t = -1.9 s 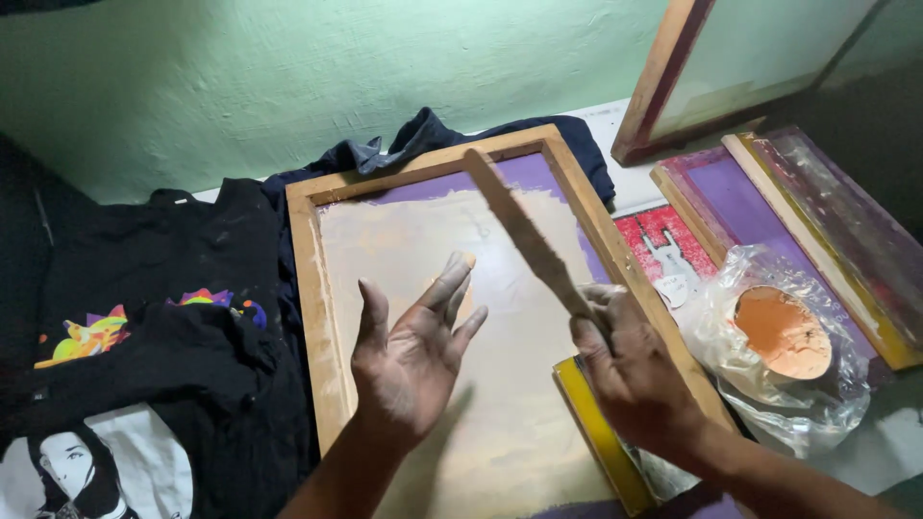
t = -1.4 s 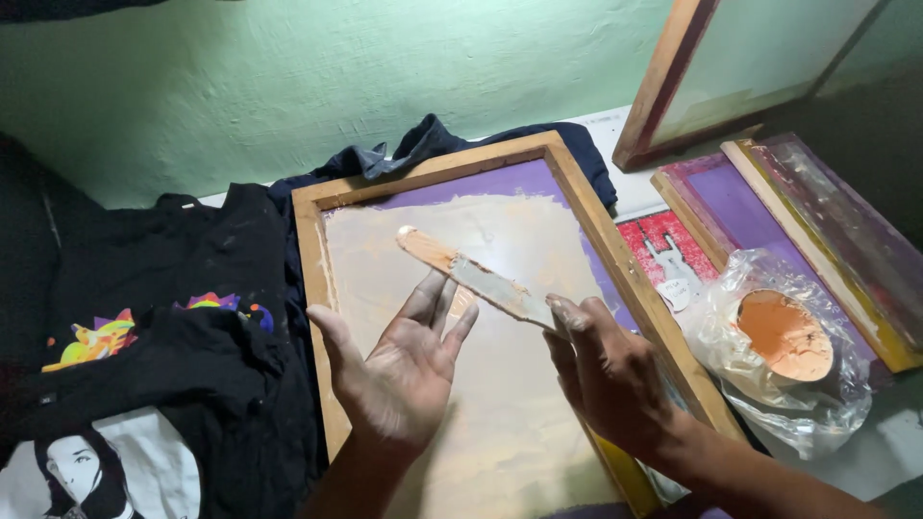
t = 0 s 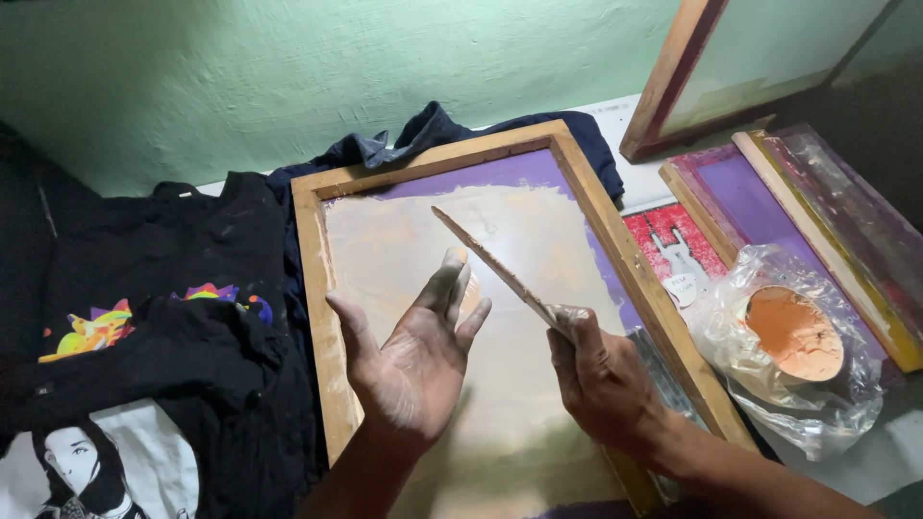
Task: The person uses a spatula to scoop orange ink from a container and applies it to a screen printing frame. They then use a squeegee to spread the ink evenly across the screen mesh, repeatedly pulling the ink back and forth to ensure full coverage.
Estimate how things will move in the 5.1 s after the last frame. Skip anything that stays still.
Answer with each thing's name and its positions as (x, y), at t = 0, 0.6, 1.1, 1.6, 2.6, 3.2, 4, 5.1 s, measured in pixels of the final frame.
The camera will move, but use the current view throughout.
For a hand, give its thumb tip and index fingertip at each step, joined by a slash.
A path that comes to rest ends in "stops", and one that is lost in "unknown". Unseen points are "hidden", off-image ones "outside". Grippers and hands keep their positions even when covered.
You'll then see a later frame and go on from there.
white plastic spatula: (522, 288) (545, 269) (544, 271) (539, 278) (565, 260) (562, 259) (558, 260) (554, 264)
left hand: (326, 306)/(457, 261) (426, 263)/(431, 240) (424, 252)/(422, 253) (380, 317)/(379, 316) (411, 356)/(415, 327) (408, 362)/(415, 372) (394, 385)/(408, 303) (411, 381)/(383, 286)
right hand: (552, 338)/(556, 323) (574, 321)/(574, 305) (582, 331)/(579, 319) (582, 335)/(581, 322) (600, 319)/(593, 309) (602, 321)/(594, 309) (598, 320)/(590, 315) (595, 324)/(589, 313)

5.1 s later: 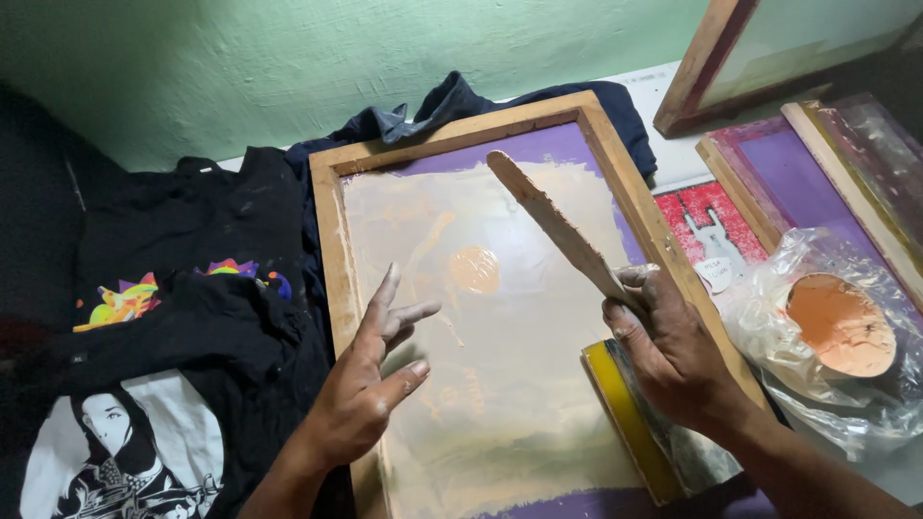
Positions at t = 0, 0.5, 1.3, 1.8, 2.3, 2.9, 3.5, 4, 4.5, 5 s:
white plastic spatula: (574, 247) (572, 246) outside (905, 376) (893, 377) (791, 163) (793, 146) stops
orange ink cup in clear plastic bag: (838, 330) (838, 330) (838, 330) (840, 325) (828, 333) (722, 184) (722, 173) stops
small metal squeegee with yellow blade: (659, 421) (659, 421) (659, 421) (659, 421) (659, 421) (659, 421) (659, 421) (659, 421) (660, 433) (635, 351)
left hand: (421, 365)/(394, 267) (439, 389)/(424, 321) (589, 394)/(611, 320) (779, 388)/(795, 230) (733, 380)/(797, 239) (699, 226)/(699, 108) (604, 290)/(606, 178) (565, 361)/(554, 261) (547, 350)/(533, 263) (558, 349)/(535, 267)
right hand: (616, 312)/(610, 300) (620, 311)/(612, 302) outside outside (828, 459)/(854, 423) (730, 250)/(765, 201) (724, 502)/(672, 339) (706, 486)/(650, 319) (699, 469)/(643, 337) (687, 318)/(673, 282)

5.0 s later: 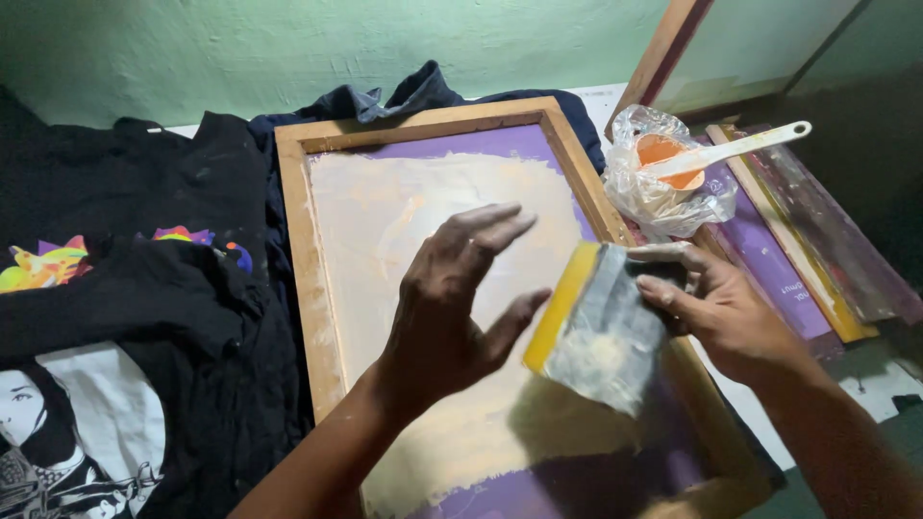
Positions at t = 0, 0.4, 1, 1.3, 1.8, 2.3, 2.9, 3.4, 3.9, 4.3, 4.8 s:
small metal squeegee with yellow blade: (598, 326) (541, 288) (492, 249) (405, 168) (400, 170) (418, 228) (391, 190) (453, 375) (391, 166) (463, 350) (490, 202)
left hand: (546, 303)/(530, 221) (514, 306)/(542, 277) (501, 288)/(498, 196) (404, 222)/(409, 138) (403, 192)/(378, 162) (409, 252)/(401, 226) (380, 222)/(378, 192) (443, 373)/(432, 397) (380, 194)/(373, 166) (452, 366)/(444, 360) (467, 208)/(473, 197)
right hand: (644, 293)/(631, 263) (589, 311)/(575, 280) (511, 259)/(523, 246) (435, 190)/(431, 171) (416, 186)/(435, 169) (442, 238)/(443, 226) (409, 210)/(428, 201) (483, 372)/(476, 361) (408, 193)/(425, 175) (492, 347)/(484, 336) (511, 214)/(504, 203)

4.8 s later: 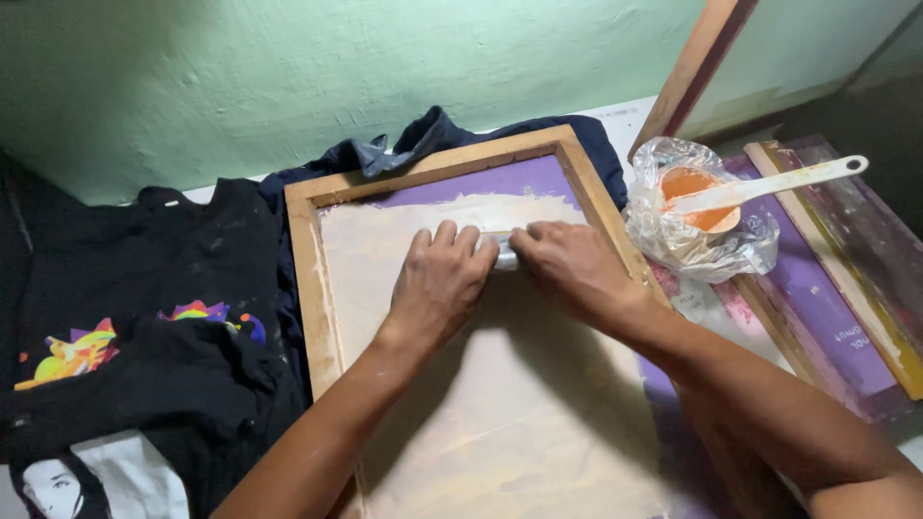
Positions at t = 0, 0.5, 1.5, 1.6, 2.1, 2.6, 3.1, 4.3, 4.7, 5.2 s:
small metal squeegee with yellow blade: (503, 251) (521, 287) (556, 311) (542, 261) (570, 390) (542, 249) (573, 405) (461, 239) (512, 439) (462, 233)
left hand: (478, 262)/(485, 249) (493, 300)/(494, 296) (535, 326)/(532, 319) (526, 277)/(531, 262) (546, 400)/(546, 386) (516, 265)/(520, 266) (541, 416)/(543, 406) (427, 261)/(446, 247) (499, 450)/(503, 432) (426, 253)/(445, 235)
right hand: (528, 259)/(520, 247) (546, 308)/(550, 289) (579, 318)/(575, 307) (573, 278)/(558, 251) (599, 387)/(581, 367) (568, 261)/(562, 251) (614, 400)/(606, 399) (494, 247)/(485, 239) (564, 450)/(532, 422) (490, 252)/(487, 237)

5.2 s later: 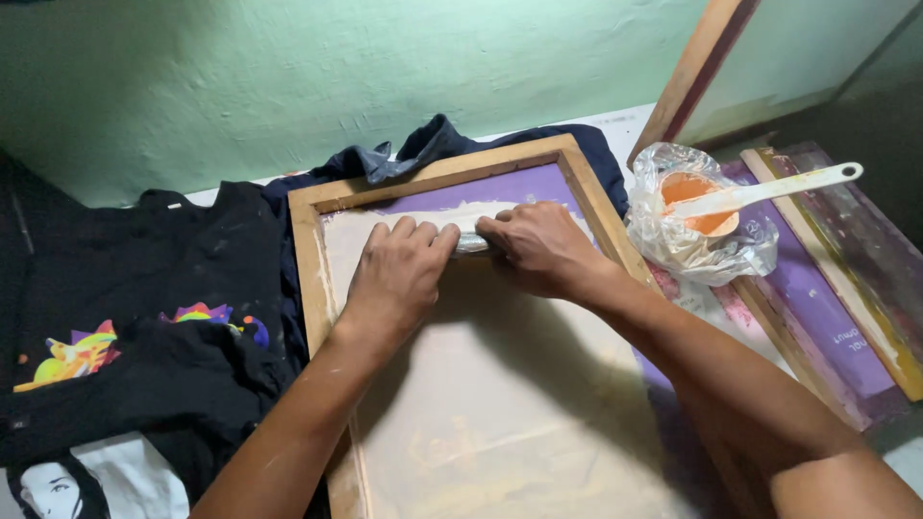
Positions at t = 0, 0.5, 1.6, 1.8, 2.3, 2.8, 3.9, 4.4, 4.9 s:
small metal squeegee with yellow blade: (467, 238) (518, 452) (386, 227) (400, 281) (473, 397) (480, 319) (433, 368) (380, 255) (458, 441)
left hand: (431, 258)/(451, 240) (499, 439)/(497, 441) (370, 261)/(371, 242) (382, 315)/(388, 294) (432, 433)/(457, 389) (460, 348)/(469, 330) (402, 400)/(410, 364) (355, 283)/(360, 266) (422, 468)/(438, 437)
right hand: (495, 257)/(492, 242) (556, 441)/(552, 432) (427, 239)/(425, 232) (447, 277)/(446, 278) (517, 389)/(518, 388) (524, 329)/(506, 313) (481, 360)/(470, 352) (420, 259)/(423, 251) (504, 429)/(499, 428)

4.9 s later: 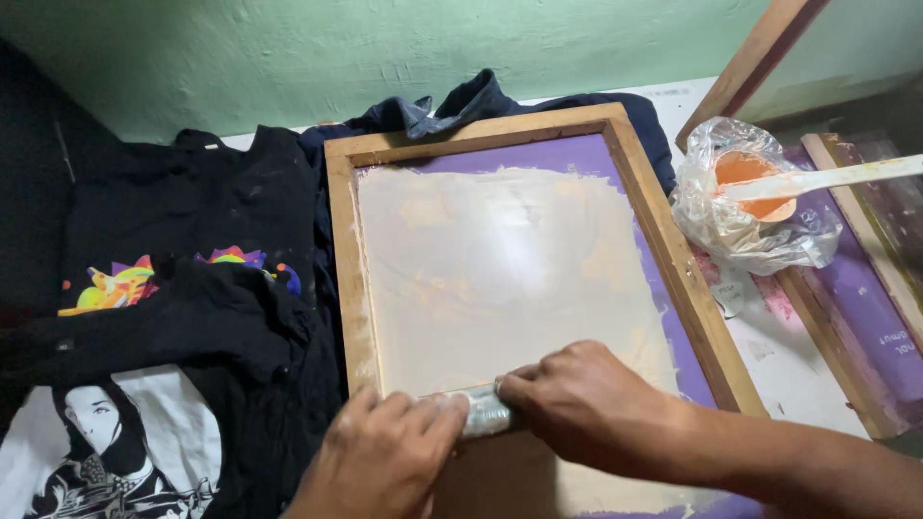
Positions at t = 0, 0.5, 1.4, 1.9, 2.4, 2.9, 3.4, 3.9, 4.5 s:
small metal squeegee with yellow blade: (480, 412) (486, 425) (480, 423) (418, 221) (458, 411) (464, 231) (507, 372) (431, 211) (478, 441)
left hand: (443, 435)/(460, 407) (465, 461)/(469, 452) (449, 446)/(465, 426) (390, 252)/(405, 222) (423, 480)/(443, 416) (438, 258)/(437, 245) (476, 409)/(501, 379) (402, 247)/(414, 208) (444, 458)/(451, 443)
right hand: (527, 405)/(522, 403) (519, 434)/(496, 404) (532, 435)/(502, 400) (468, 234)/(456, 222) (502, 407)/(481, 383) (518, 229)/(515, 236) (560, 383)/(536, 361) (479, 215)/(472, 216) (535, 436)/(522, 427)

